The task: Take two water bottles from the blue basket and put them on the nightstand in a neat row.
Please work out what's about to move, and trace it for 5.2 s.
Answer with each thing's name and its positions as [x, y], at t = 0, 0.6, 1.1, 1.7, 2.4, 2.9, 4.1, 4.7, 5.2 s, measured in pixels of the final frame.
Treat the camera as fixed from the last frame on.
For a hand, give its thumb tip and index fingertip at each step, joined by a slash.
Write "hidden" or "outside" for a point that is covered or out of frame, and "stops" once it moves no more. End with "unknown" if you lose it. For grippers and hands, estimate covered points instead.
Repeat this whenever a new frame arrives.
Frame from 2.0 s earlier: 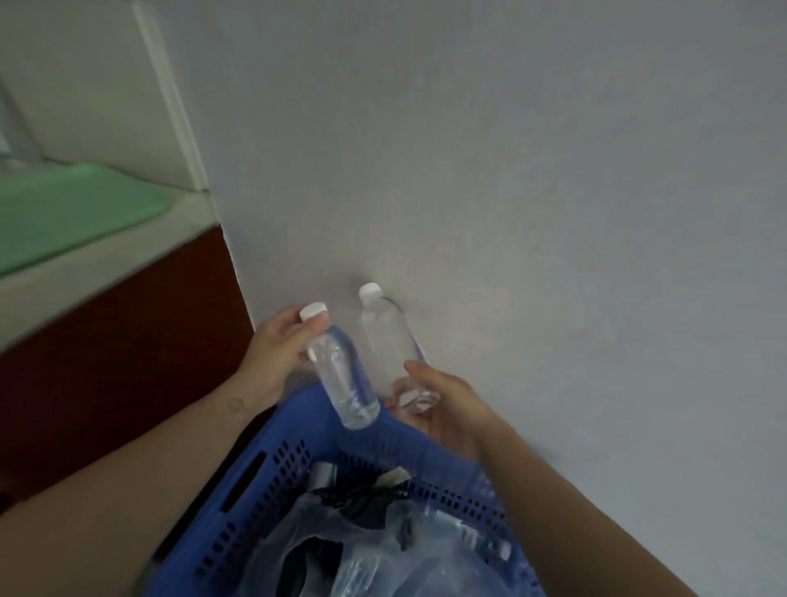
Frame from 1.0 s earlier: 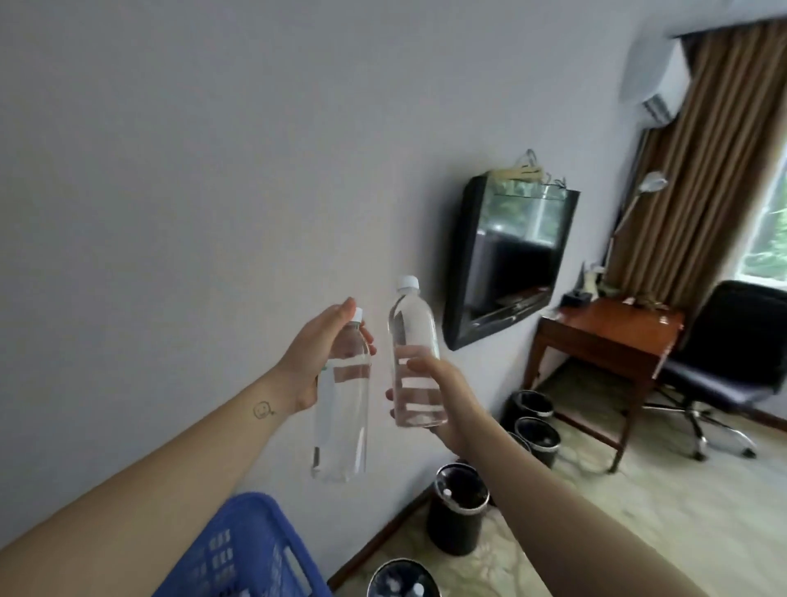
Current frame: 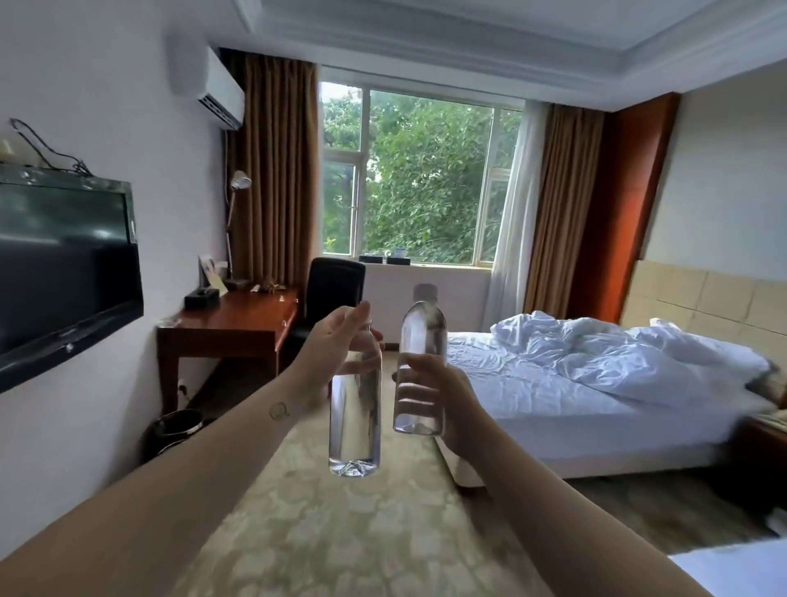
clear water bottle with white cap: [355, 400] [447, 367] [468, 327] [534, 333] [583, 322] [598, 313] [716, 326] [758, 324] outside
clear water bottle with white cap: [421, 363] [492, 350] [504, 317] [562, 322] [609, 313] [619, 305] [737, 316] [777, 315] outside
left hand: [372, 303]/[371, 325] [461, 295]/[461, 314] [485, 275]/[486, 289] [553, 290]/[553, 302] [598, 286]/[599, 296] [615, 283]/[616, 292] [736, 299]/[736, 309] [779, 301]/[779, 310] outside
right hand: [402, 364]/[396, 367] [480, 346]/[472, 351] [495, 311]/[490, 316] [552, 317]/[550, 321] [598, 309]/[598, 314] [610, 301]/[610, 306] [728, 313]/[727, 316] [767, 314]/[768, 315] outside

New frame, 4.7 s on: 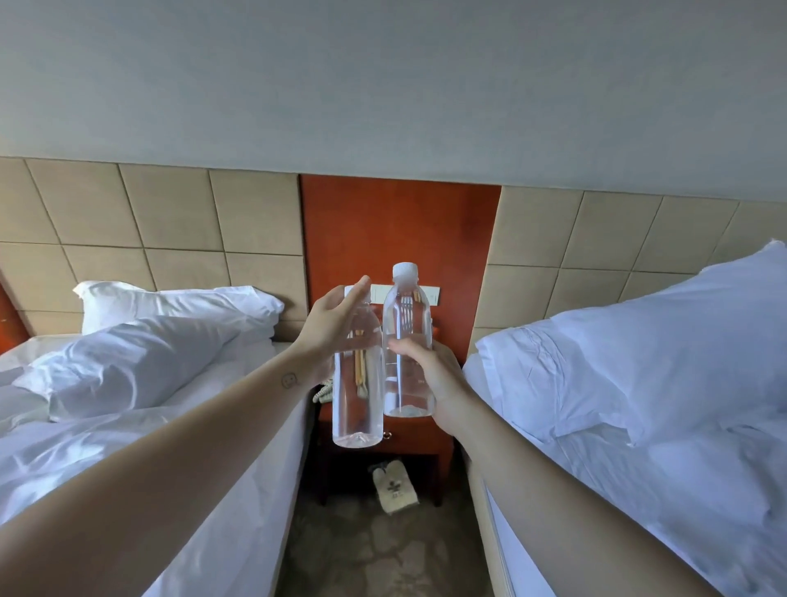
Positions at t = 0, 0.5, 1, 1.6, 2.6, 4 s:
clear water bottle with white cap: [358, 372] [400, 288] [398, 265] [379, 281] [381, 363] [382, 347]
clear water bottle with white cap: [407, 342] [431, 264] [422, 246] [397, 270] [396, 355] [398, 349]
left hand: [370, 276]/[371, 297] [405, 225]/[404, 243] [401, 218]/[400, 232] [385, 251]/[382, 261] [386, 340]/[384, 343] [391, 362]/[378, 348]
right hand: [384, 347]/[379, 344] [418, 267]/[415, 267] [412, 249]/[410, 251] [389, 272]/[387, 272] [388, 359]/[392, 353] [391, 364]/[400, 353]

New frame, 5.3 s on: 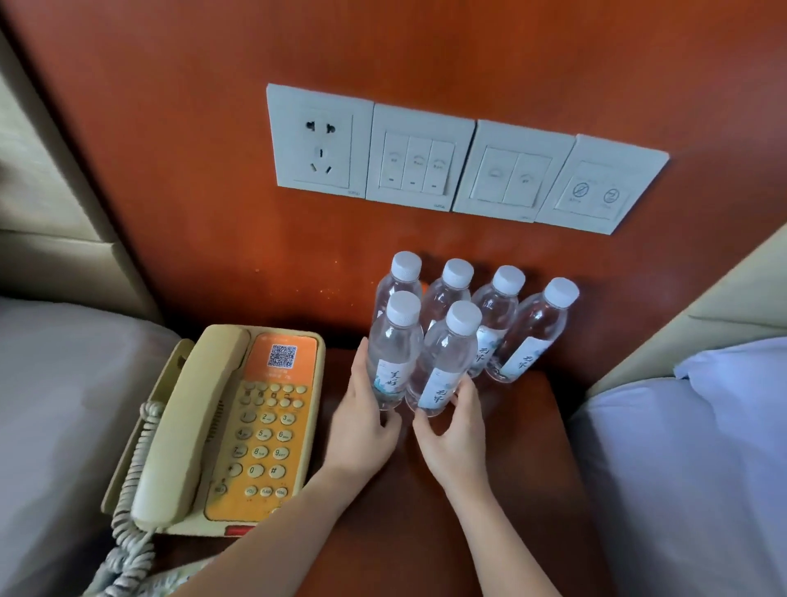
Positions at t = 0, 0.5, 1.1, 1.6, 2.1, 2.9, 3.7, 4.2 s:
clear water bottle with white cap: [530, 332] [530, 332] [538, 351] [499, 368] stops
left hand: [395, 411]/[367, 338] [430, 421]/[366, 336] [399, 404]/[373, 354] [396, 407]/[375, 353] [409, 408]/[375, 343] [402, 393]/[385, 342] [389, 397]/[375, 355] [409, 407]/[342, 328]
right hand: [416, 411]/[443, 374] [485, 393]/[517, 368] [504, 370]/[540, 347] [459, 397]/[501, 360] [479, 359]/[558, 311] [458, 316]/[455, 296] [480, 402]/[501, 356] [468, 415]/[513, 340]

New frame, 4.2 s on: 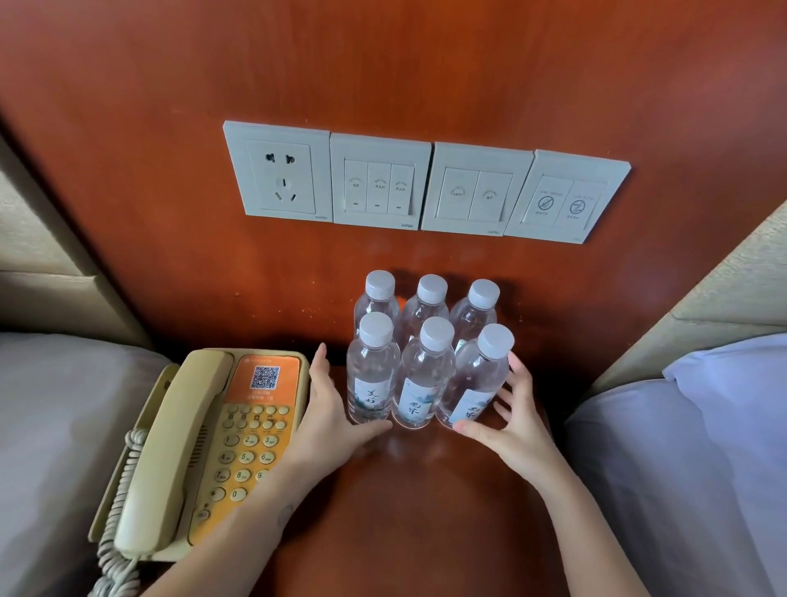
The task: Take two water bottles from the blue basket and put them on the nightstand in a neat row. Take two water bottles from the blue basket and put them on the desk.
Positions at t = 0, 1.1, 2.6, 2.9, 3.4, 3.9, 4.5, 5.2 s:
clear water bottle with white cap: [371, 369] [384, 368] [409, 368] [408, 373] [408, 373] [408, 373] [408, 373] hidden
clear water bottle with white cap: [422, 374] [433, 375] [459, 376] [459, 376] [459, 376] [459, 376] [459, 376] hidden
clear water bottle with white cap: [475, 378] [490, 375] [511, 379] [510, 380] [510, 380] [510, 380] [510, 380] hidden
left hand: [392, 424]/[324, 346] [415, 415]/[379, 340] [443, 423]/[384, 342] [438, 500]/[382, 414] outside/[405, 548] outside unknown
right hand: [450, 429]/[495, 351] [437, 411]/[486, 348] [461, 420]/[526, 368] [443, 490]/[504, 441] outside/[427, 558] outside unknown

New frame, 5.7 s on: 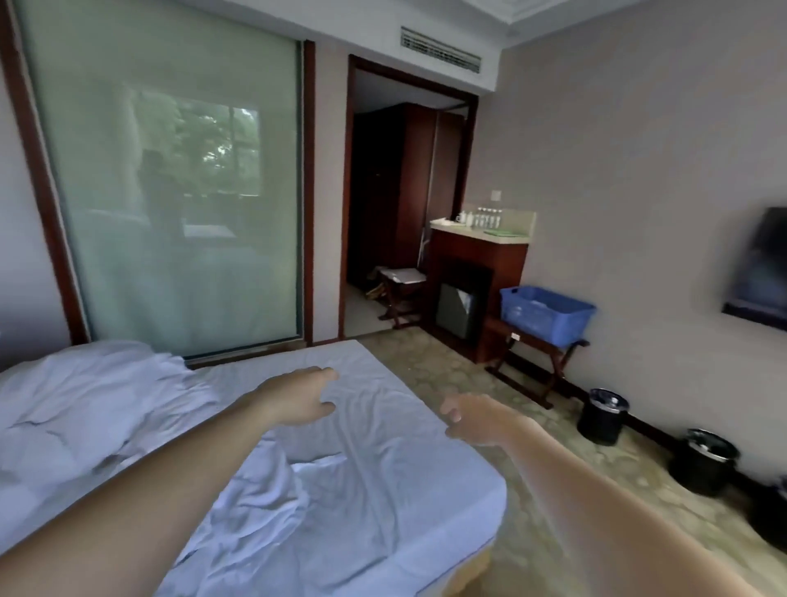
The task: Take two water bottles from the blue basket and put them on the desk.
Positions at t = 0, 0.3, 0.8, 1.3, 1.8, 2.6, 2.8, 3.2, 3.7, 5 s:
left hand: [335, 403]/[338, 371] [480, 395]/[482, 369] [554, 377]/[553, 354] [543, 325]/[542, 308] [576, 315]/[573, 301] [582, 296]/[577, 285] [575, 284]/[571, 274] [563, 279]/[559, 271] [565, 271]/[560, 263] [538, 273]/[535, 270]
right hand: [447, 428]/[441, 409] [572, 433]/[563, 412] [635, 426]/[626, 410] [606, 357]/[602, 347] [635, 340]/[632, 334] [622, 315]/[617, 312] [608, 305]/[605, 301] [594, 297]/[590, 295] [592, 284]/[588, 281] [562, 281]/[560, 281]

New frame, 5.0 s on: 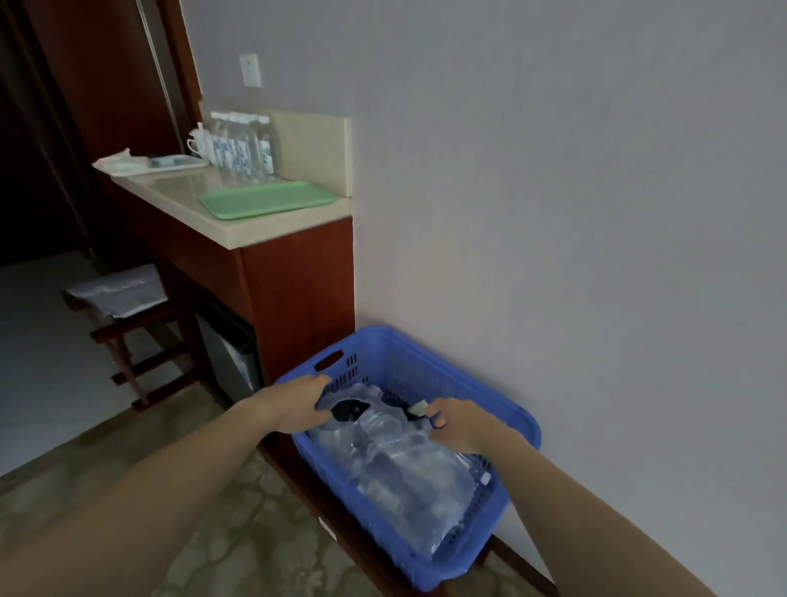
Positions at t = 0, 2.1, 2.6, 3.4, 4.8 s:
clear water bottle with orange-marked label: hidden hidden hidden [387, 403] outside
crumpled clear plastic wrap: [400, 468] [400, 513] [397, 507] [379, 439] hidden
left hand: [334, 411]/[332, 377] [394, 474]/[396, 476] [377, 476]/[379, 473] [384, 407]/[388, 389] unknown
right hand: [432, 430]/[429, 409] [420, 475]/[425, 469] [430, 473]/[436, 461] [406, 390]/[407, 385] unknown

